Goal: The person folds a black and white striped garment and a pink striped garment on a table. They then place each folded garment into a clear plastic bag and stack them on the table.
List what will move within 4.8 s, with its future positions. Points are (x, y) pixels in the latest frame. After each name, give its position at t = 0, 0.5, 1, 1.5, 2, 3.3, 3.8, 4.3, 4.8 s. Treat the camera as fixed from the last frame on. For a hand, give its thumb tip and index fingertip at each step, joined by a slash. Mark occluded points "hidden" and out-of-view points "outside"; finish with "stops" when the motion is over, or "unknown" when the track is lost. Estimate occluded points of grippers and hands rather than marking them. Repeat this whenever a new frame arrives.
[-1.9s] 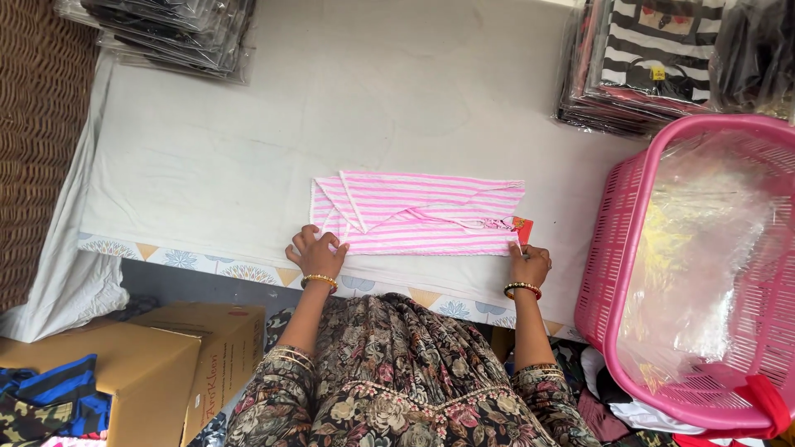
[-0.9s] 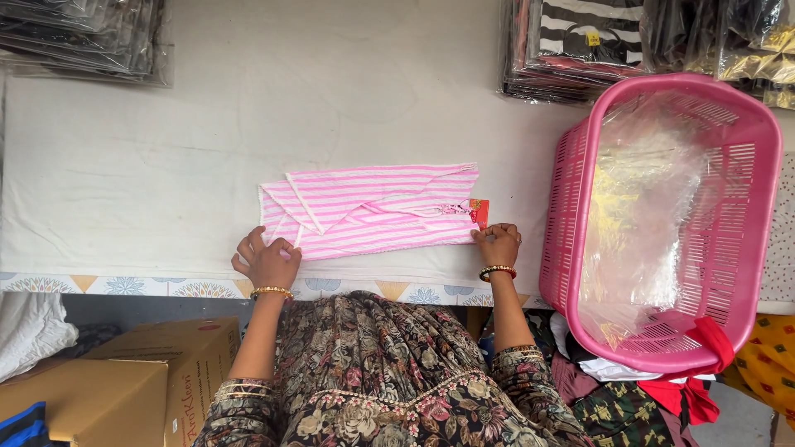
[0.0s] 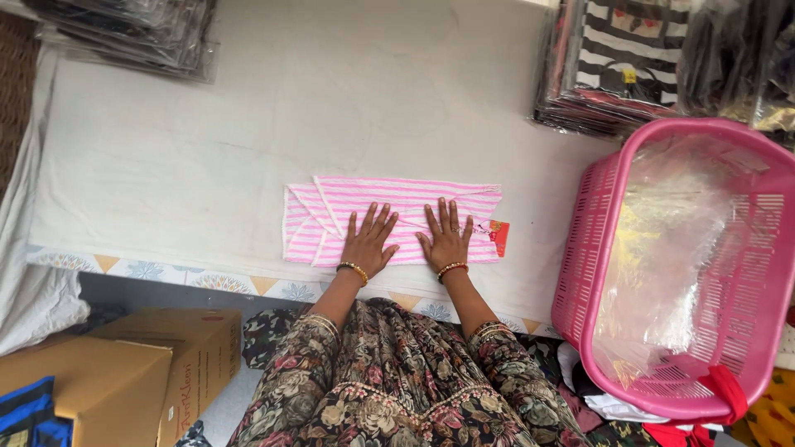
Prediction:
pink and white striped garment: (393, 223) (390, 220) (388, 223) (393, 217) (403, 222) (432, 226) (439, 231) (458, 237) (454, 239)
left hand: (398, 245)/(394, 213) (299, 244)/(267, 227) (313, 244)/(289, 224) (356, 254)/(339, 225) (323, 234)/(305, 215) (401, 217)/(421, 200) (435, 209)/(446, 197) (493, 204)/(498, 197) (479, 208)/(496, 196)
right hand: (416, 233)/(426, 204) (408, 226)/(418, 200) (304, 199)/(278, 176) (353, 189)/(332, 187) (341, 226)/(330, 206) (409, 249)/(413, 230) (448, 254)/(456, 242) (497, 263)/(509, 255) (483, 263)/(505, 254)

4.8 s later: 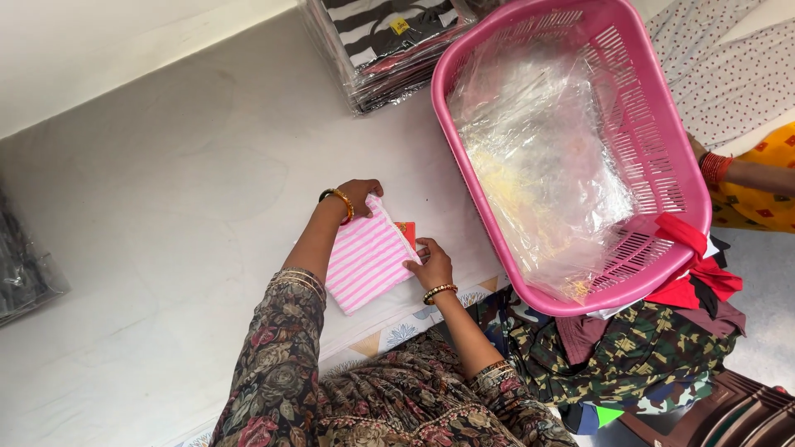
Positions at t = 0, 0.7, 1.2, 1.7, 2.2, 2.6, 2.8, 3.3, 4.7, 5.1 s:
pink and white striped garment: (366, 258) (315, 265) (320, 281) (322, 276) (320, 276) (319, 276) (319, 277) (323, 275) (317, 281) (317, 281)
left hand: (368, 218)/(377, 197) (296, 317)/(298, 310) (275, 296)/(273, 289) (266, 268)/(270, 272) (261, 265)/(265, 272) (279, 284)/(283, 291) (282, 289)/(285, 295) (299, 311)/(285, 309) (313, 274)/(320, 262) (296, 291)/(303, 274)
right hand: (403, 262)/(418, 239) (379, 279)/(368, 277) (372, 274)/(352, 257) (339, 220)/(344, 229) (337, 221)/(345, 229) (347, 247)/(361, 252) (353, 255)/(367, 257) (367, 278)/(372, 268) (356, 283)/(345, 268) (359, 292)/(342, 277)

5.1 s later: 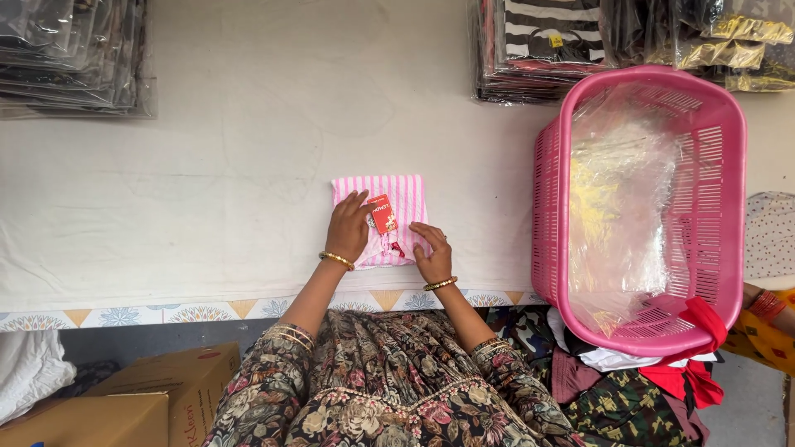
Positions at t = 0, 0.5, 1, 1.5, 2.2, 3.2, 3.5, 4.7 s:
pink and white striped garment: (379, 220) (379, 220) (381, 220) (377, 217) (377, 217) (379, 221) (379, 222) (361, 225)
left hand: (359, 221)/(373, 208) (390, 251)/(392, 221) (349, 250)/(333, 231) (356, 218)/(354, 194) (380, 209)/(372, 178) (344, 236)/(326, 223) (351, 229)/(349, 226) (313, 232)/(317, 232)
right hand: (415, 248)/(408, 227) (432, 236)/(436, 222) (420, 249)/(432, 231) (408, 220)/(415, 199) (383, 201)/(391, 173) (417, 232)/(431, 215) (410, 229)/(414, 223) (600, 220)/(606, 200)

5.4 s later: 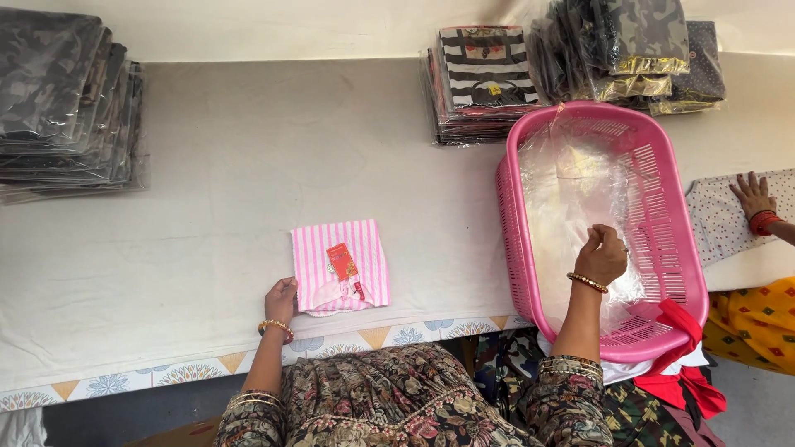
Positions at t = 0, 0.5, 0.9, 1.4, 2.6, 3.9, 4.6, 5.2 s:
pink and white striped garment: (339, 267) (338, 266) (337, 268) (338, 272) (335, 271) (386, 296) (376, 264) (401, 270)
clear plastic bag: (574, 180) (574, 185) (530, 138) (352, 195) (344, 183) (349, 179) (344, 174) (333, 191)
left hand: (295, 281)/(298, 281) (293, 280)/(297, 280) (292, 281)/(296, 282) (291, 283)/(298, 285) (310, 288)/(305, 289) (371, 262)/(377, 245) (345, 231)/(362, 216) (342, 246)/(345, 240)
right hand: (594, 229)/(599, 225) (612, 218)/(618, 226) (551, 200)/(552, 203) (371, 243)/(371, 243) (364, 279)/(370, 269) (420, 320)/(400, 292) (419, 293)/(397, 268) (439, 300)/(421, 273)

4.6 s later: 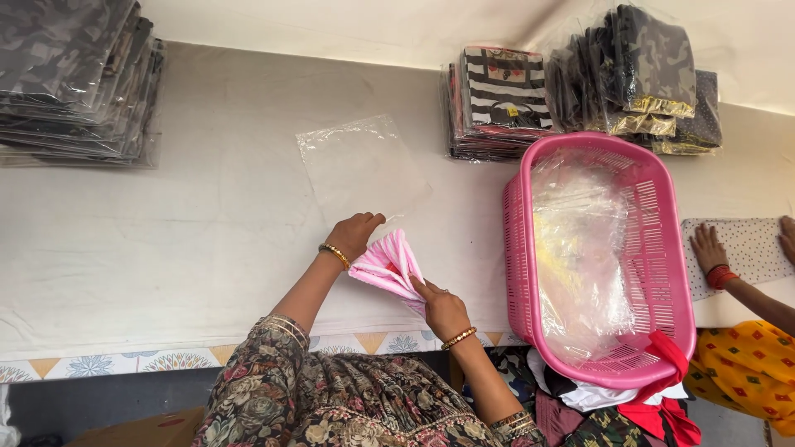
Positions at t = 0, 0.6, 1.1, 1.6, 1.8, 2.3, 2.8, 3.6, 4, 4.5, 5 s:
pink and white striped garment: (391, 269) (414, 278) (387, 271) (375, 273) (373, 282) (389, 256) (379, 233) (381, 240) (382, 235) (378, 226) (377, 224)
clear plastic bag: (363, 178) (348, 193) (344, 196) (336, 194) (354, 203) (349, 198) (385, 237) (385, 245) stops
left hand: (362, 234)/(381, 221) (354, 248)/(357, 243) (367, 247)/(366, 242) (372, 236)/(371, 223) (366, 238)/(369, 232) (370, 263)/(380, 246) (410, 303)/(421, 287) (392, 322)/(408, 299) (389, 330)/(396, 320) (392, 322)/(394, 316) (392, 321)/(393, 315)
right hand: (431, 303)/(411, 276) (449, 311)/(433, 283) (422, 294)/(407, 271) (418, 295)/(395, 274) (417, 295)/(393, 278) (417, 286)/(407, 261) (402, 263)/(400, 244) (391, 284)/(395, 254) (374, 295)/(371, 261) (380, 271)/(376, 243) (384, 251)/(388, 222)

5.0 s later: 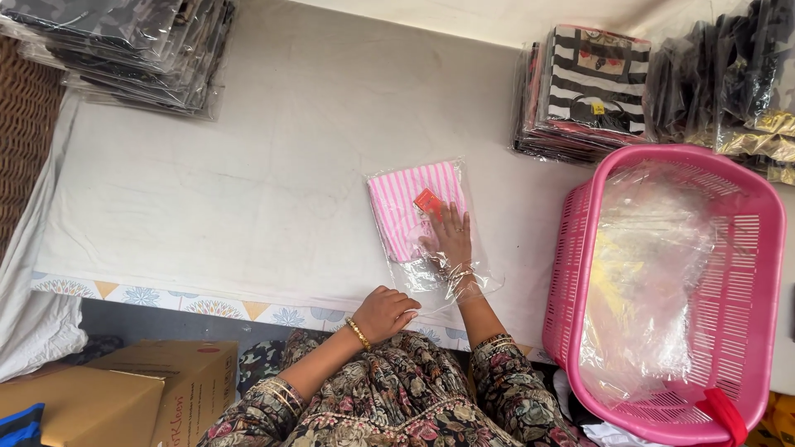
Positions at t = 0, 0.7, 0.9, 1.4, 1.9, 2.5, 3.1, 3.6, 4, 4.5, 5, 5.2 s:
left hand: (414, 316)/(416, 310) (411, 312)/(414, 306) (409, 314)/(412, 307) (409, 314)/(411, 308) (408, 313)/(409, 307) (408, 314)/(410, 305) (417, 258)/(416, 233) (427, 258)/(428, 221) (424, 255)/(421, 216) (383, 274)/(377, 268) (390, 262)/(388, 265) (381, 251)/(376, 256)
right hand: (421, 240)/(431, 210) (464, 239)/(474, 224) (465, 242)/(470, 221) (393, 242)/(424, 205) (389, 261)/(420, 215) (393, 242)/(416, 202) (441, 293)/(451, 271) (495, 258)/(500, 242) (430, 231)/(438, 203) (483, 253)/(492, 251) (485, 243)/(486, 253) (486, 237)/(488, 251)

